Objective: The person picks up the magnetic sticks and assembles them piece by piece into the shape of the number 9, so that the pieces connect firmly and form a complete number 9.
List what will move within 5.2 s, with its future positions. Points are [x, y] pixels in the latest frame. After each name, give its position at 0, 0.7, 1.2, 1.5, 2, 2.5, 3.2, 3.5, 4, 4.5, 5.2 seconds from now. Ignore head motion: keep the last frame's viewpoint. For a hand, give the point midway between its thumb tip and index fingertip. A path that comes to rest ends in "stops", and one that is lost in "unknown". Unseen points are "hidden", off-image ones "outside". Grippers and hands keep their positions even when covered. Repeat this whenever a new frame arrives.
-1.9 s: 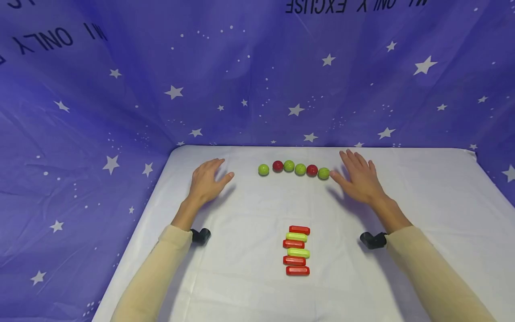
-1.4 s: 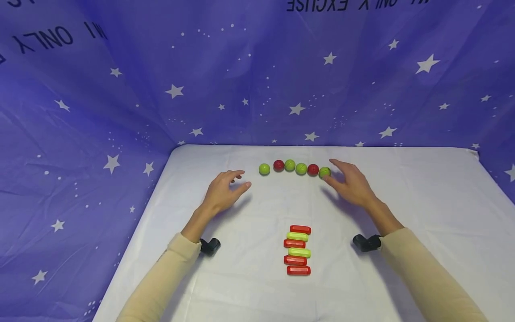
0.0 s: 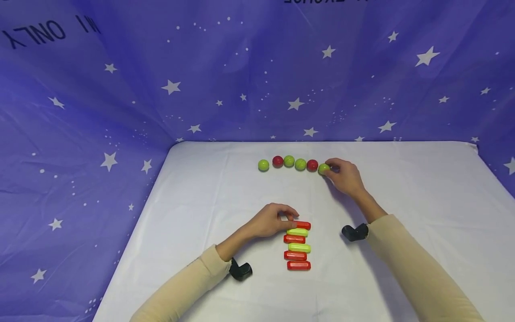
green magnetic ball: [323, 169] [324, 169] [324, 169] [324, 169] [318, 178] [312, 186] stops
red magnetic stick: [301, 225] [301, 224] [301, 224] [301, 224] [300, 225] [299, 226] [299, 221] [299, 218] [295, 207] [290, 195] [293, 189]
left hand: [296, 223] [295, 225] [295, 224] [295, 225] [295, 224] [294, 226] [294, 222] [294, 220] [291, 208] [287, 196] [289, 190]
right hand: [325, 168] [326, 168] [328, 168] [327, 168] [320, 178] [313, 185] stops

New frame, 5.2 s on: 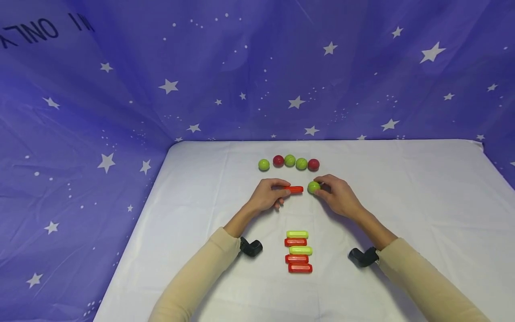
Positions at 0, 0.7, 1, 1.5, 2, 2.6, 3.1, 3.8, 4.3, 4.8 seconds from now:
left hand: [290, 191] [294, 187] [293, 187] [293, 187] [292, 187] [277, 178] [260, 169] [265, 163] stops

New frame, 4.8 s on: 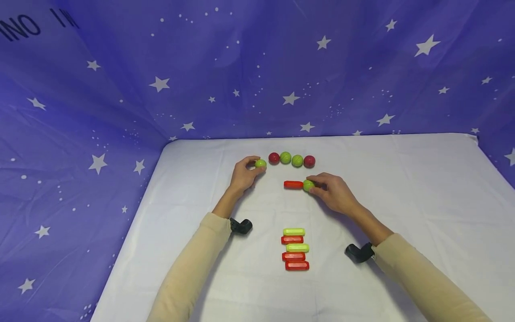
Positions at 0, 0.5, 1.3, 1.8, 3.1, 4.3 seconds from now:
green magnetic ball: [261, 165] [264, 172] [268, 182] [277, 183] stops
left hand: [261, 163] [262, 169] [269, 182] [277, 184] [278, 185] [283, 209]

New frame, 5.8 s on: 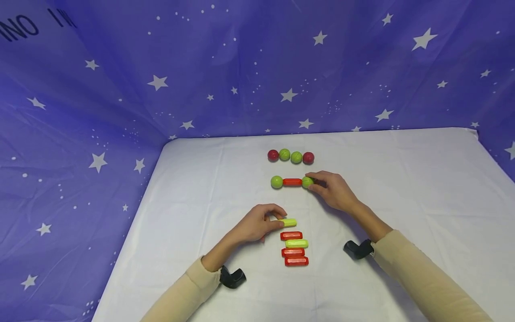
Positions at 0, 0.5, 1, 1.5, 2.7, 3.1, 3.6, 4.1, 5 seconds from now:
yellow-green magnetic stick: [287, 223] [272, 214] [272, 212] [271, 207] [275, 206] [276, 204] [276, 201] [277, 197] [277, 196]
left hand: [285, 223] [270, 214] [273, 215] [274, 207] [275, 202] [276, 200] [274, 196] stops

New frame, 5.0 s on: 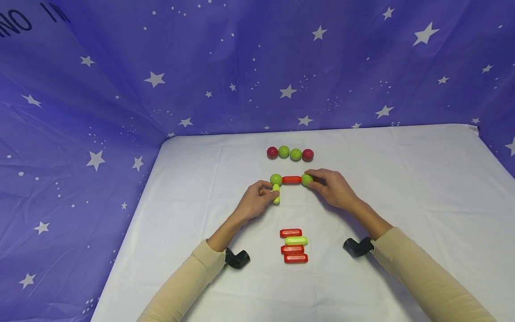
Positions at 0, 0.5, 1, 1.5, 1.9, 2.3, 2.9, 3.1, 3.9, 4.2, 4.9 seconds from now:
left hand: [275, 191] [274, 191] [273, 191] [272, 190] [269, 178] [265, 166] [264, 159] [265, 157] [272, 153] stops

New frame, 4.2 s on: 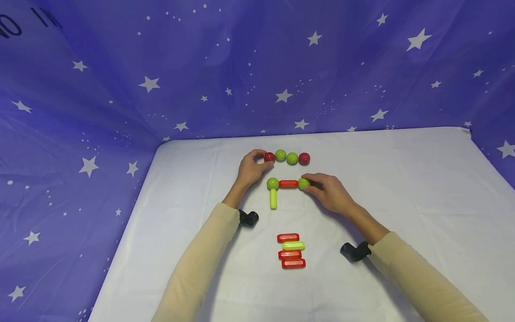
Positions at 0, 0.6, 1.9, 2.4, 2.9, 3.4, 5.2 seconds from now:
red magnetic ball: [270, 157] [266, 159] [263, 161] [263, 165] [260, 178] [264, 190] [271, 214]
left hand: [268, 158] [266, 158] [265, 160] [264, 164] [262, 177] [266, 190] [273, 218]

